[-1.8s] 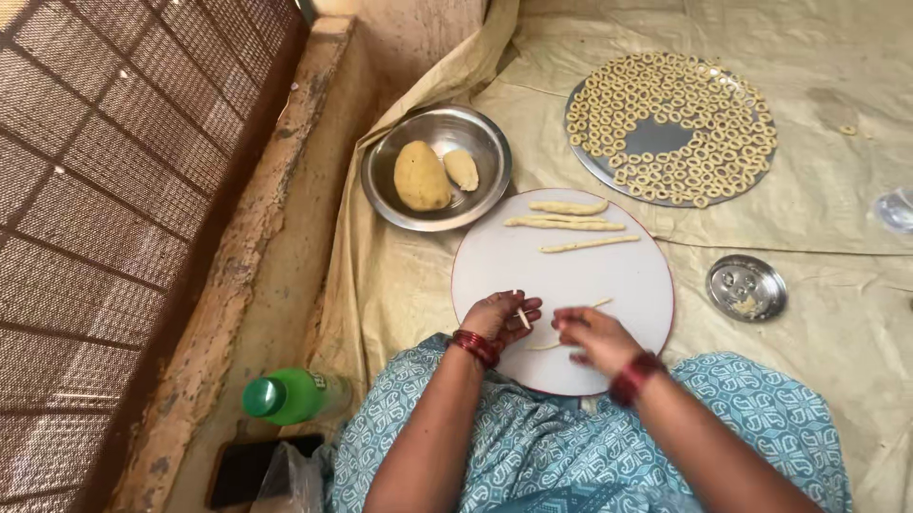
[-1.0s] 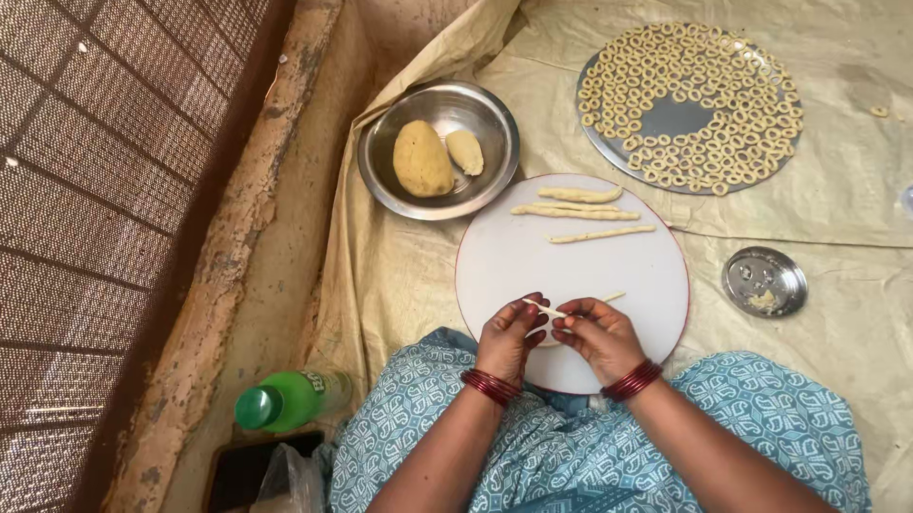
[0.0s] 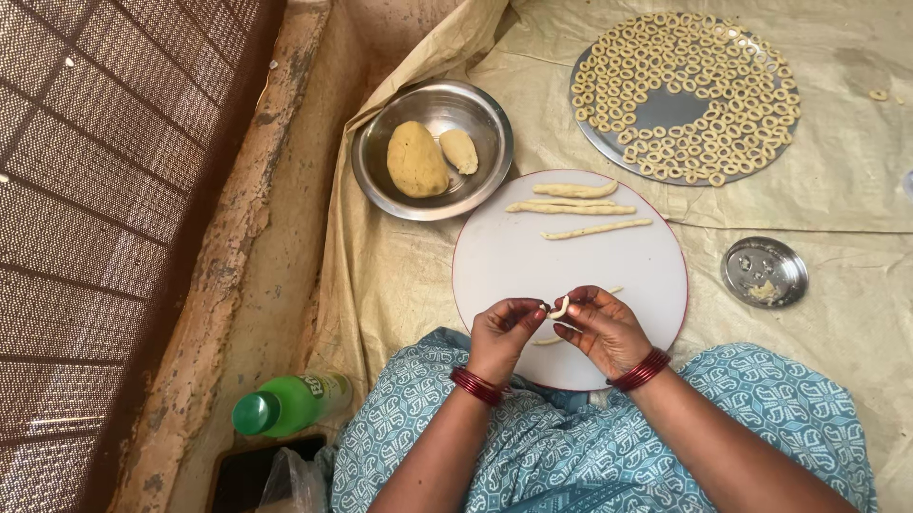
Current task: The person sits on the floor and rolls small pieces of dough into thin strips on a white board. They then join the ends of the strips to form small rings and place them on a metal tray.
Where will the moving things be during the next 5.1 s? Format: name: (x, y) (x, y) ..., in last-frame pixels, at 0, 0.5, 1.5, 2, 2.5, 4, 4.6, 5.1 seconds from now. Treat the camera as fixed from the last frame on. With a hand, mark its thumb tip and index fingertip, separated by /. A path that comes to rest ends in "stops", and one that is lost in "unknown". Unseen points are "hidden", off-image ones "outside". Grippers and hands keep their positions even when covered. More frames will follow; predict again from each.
small dough piece (ring): (558, 309) (554, 314) (554, 313) (555, 315) (555, 312) (588, 331) hidden hidden
thin dough strand: (615, 292) (615, 292) (615, 292) (615, 292) (615, 292) (615, 292) (591, 321) (583, 318)
left hand: (541, 313)/(543, 307) (549, 322)/(544, 300) (541, 311)/(548, 314) (541, 308)/(551, 315) (551, 319)/(552, 316) (540, 316)/(535, 313) (558, 328)/(556, 326) (563, 313)/(561, 326)
right hand: (577, 310)/(573, 297) (567, 316)/(558, 307) (565, 313)/(566, 285) (566, 313)/(564, 286) (568, 311)/(565, 286) (580, 330)/(571, 308) (602, 313)/(592, 304) (578, 323)/(568, 303)

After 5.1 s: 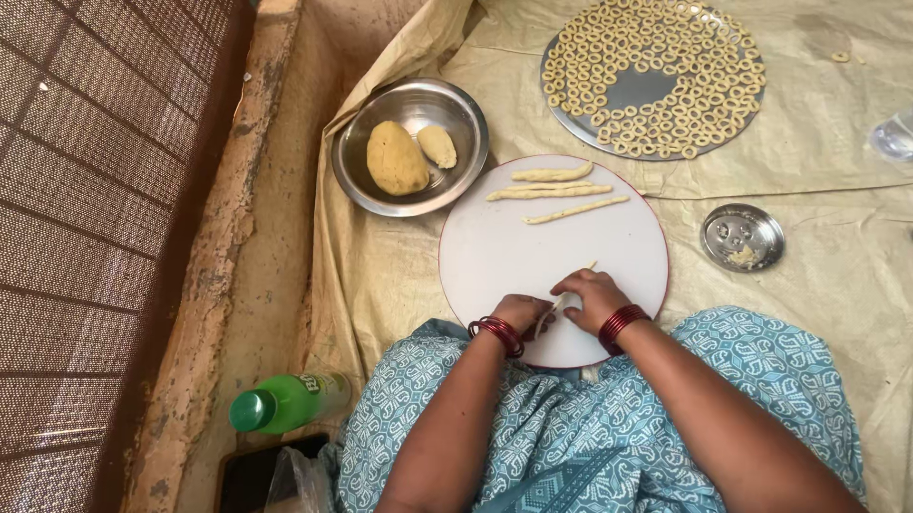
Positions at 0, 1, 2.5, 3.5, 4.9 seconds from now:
small dough piece (ring): hidden (535, 297) (540, 279) (541, 287) (540, 287)
left hand: (552, 304)/(551, 317) (522, 278)/(526, 277) (526, 282)/(525, 271) (535, 294)/(531, 284) (528, 283)/(538, 290)
right hand: (568, 313)/(557, 294) (555, 293)/(546, 281) (553, 284)/(549, 272) (548, 290)/(542, 271) (553, 284)/(551, 258)

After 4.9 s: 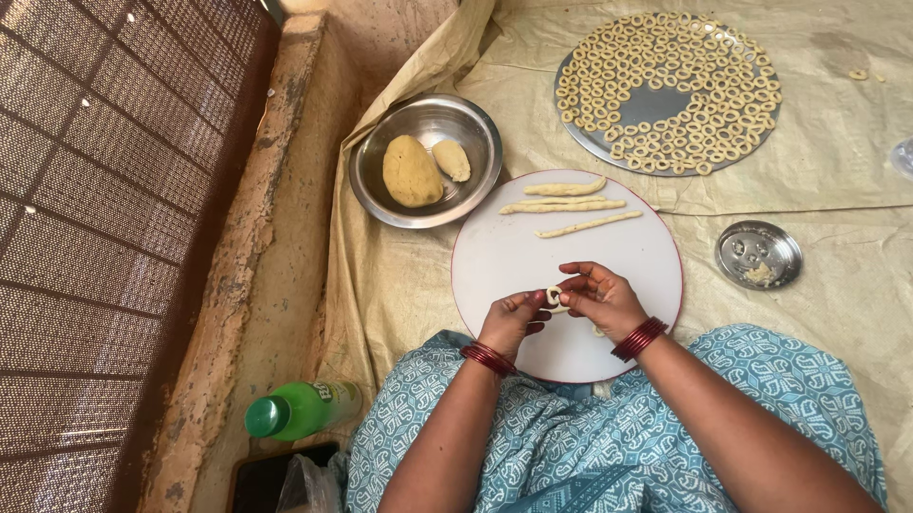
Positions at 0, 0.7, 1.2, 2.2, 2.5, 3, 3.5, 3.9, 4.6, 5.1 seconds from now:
small dough piece (ring): hidden hidden hidden hidden hidden hidden (539, 312) (529, 308) (539, 293) (543, 288)
thin dough strand: (556, 311) (556, 311) (569, 308) (550, 302) (550, 302) (551, 305) (591, 277) (602, 278) stops
left hand: (541, 293)/(552, 300) (525, 291)/(532, 292) (532, 296)/(536, 296) (548, 310)/(546, 302) (547, 310)/(547, 303) (548, 308)/(549, 314) (529, 293)/(535, 293) (521, 287)/(521, 284) (523, 286)/(524, 282) (535, 291)/(535, 279)
right hand: (567, 294)/(565, 268) (616, 312)/(609, 286) (591, 302)/(581, 292) (557, 305)/(550, 291) (556, 302)/(547, 294) (555, 310)/(550, 302) (574, 278)/(572, 269) (551, 314)/(536, 298) (542, 301)/(539, 290) (554, 292)/(551, 279)

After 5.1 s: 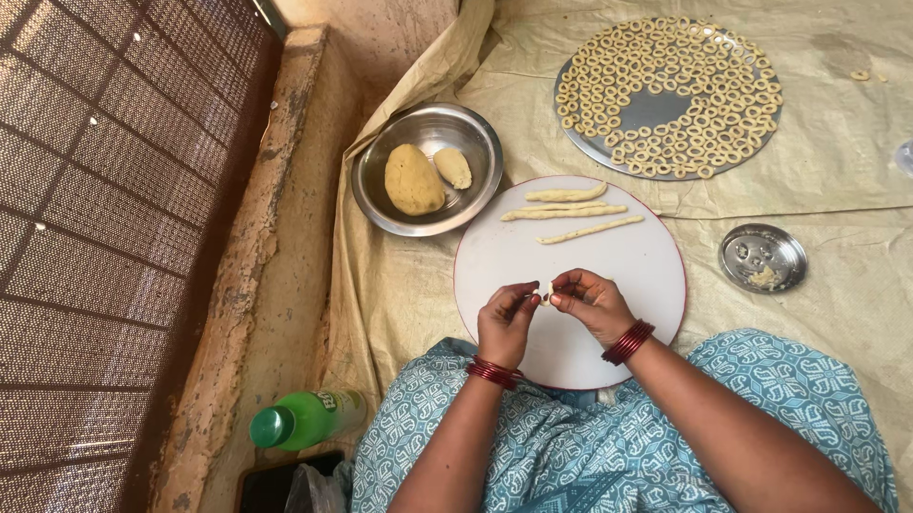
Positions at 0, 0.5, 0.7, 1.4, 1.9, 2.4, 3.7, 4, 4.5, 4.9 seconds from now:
small dough piece (ring): (545, 295) (545, 297) (546, 299) (550, 301) (547, 299) (546, 299) (546, 293) (551, 308) (559, 333) (559, 333)
thin dough strand: (602, 284) (602, 284) (602, 284) (602, 284) (602, 284) (602, 284) (602, 284) (602, 284) (593, 294) (569, 295)
left hand: (537, 298)/(536, 287) (543, 306)/(543, 288) (545, 307)/(540, 298) (543, 304)/(551, 308) (542, 302)/(545, 303) (540, 301)/(543, 302) (522, 296)/(529, 296) stops
right hand: (556, 299)/(553, 286) (554, 303)/(548, 292) (555, 301)/(550, 287) (558, 299)/(556, 274) (557, 300)/(553, 274) (555, 306)/(550, 275) (554, 304)/(553, 275) (572, 321)/(567, 297) (609, 294)/(588, 278) (571, 302)/(570, 293)

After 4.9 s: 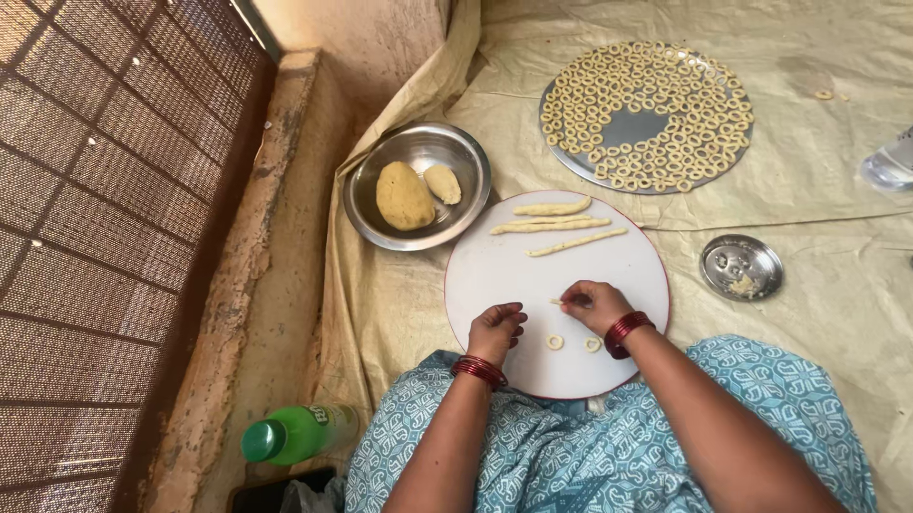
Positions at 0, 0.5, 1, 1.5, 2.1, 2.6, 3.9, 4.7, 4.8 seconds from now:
thin dough strand: (562, 302) (538, 320) (537, 306) stops
right hand: (565, 311)/(564, 302) (546, 320)/(536, 306) (543, 318)/(535, 307) (542, 315)/(540, 300) (545, 313)/(537, 302) (545, 313)/(542, 292) stops

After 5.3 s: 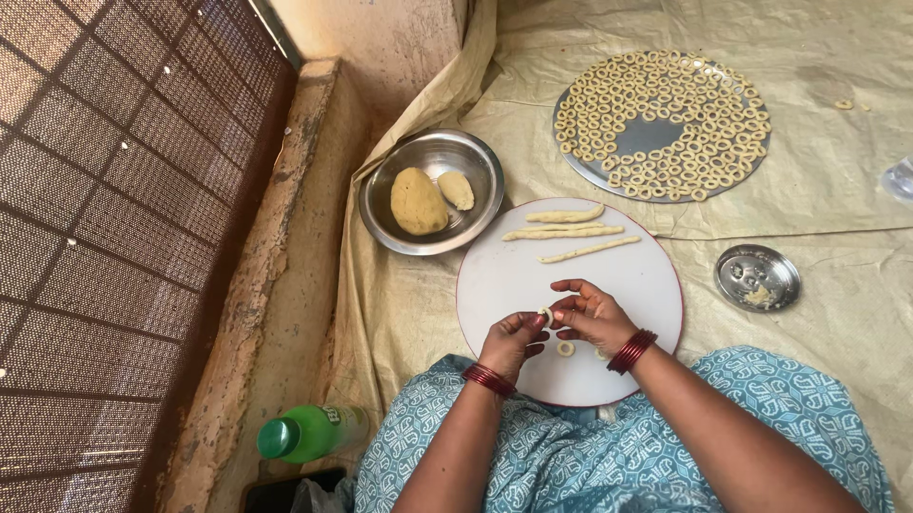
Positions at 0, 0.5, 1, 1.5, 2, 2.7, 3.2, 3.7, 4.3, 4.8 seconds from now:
thin dough strand: (546, 315) (546, 317) (548, 317) (571, 328) (593, 337) stops
long rolled dough strip: (591, 249) (591, 249) (591, 249) (591, 249) (591, 249) (587, 258) (606, 295) (578, 293) (591, 272) (585, 280)
left hand: (540, 318)/(544, 321) (534, 311)/(539, 301) (543, 320)/(547, 317) (525, 305)/(532, 305) (522, 305)/(529, 305) (503, 309)/(503, 306) (501, 307)/(504, 305) (504, 302)/(497, 296) (569, 336)/(551, 294) (562, 337)/(547, 292)
right hand: (559, 312)/(554, 288) (560, 315)/(554, 289) (560, 311)/(555, 287) (581, 314)/(583, 284) (605, 305)/(607, 288) (596, 289)/(573, 269) (593, 301)/(577, 297) (606, 312)/(603, 288) (601, 316)/(611, 278) (595, 324)/(601, 283)

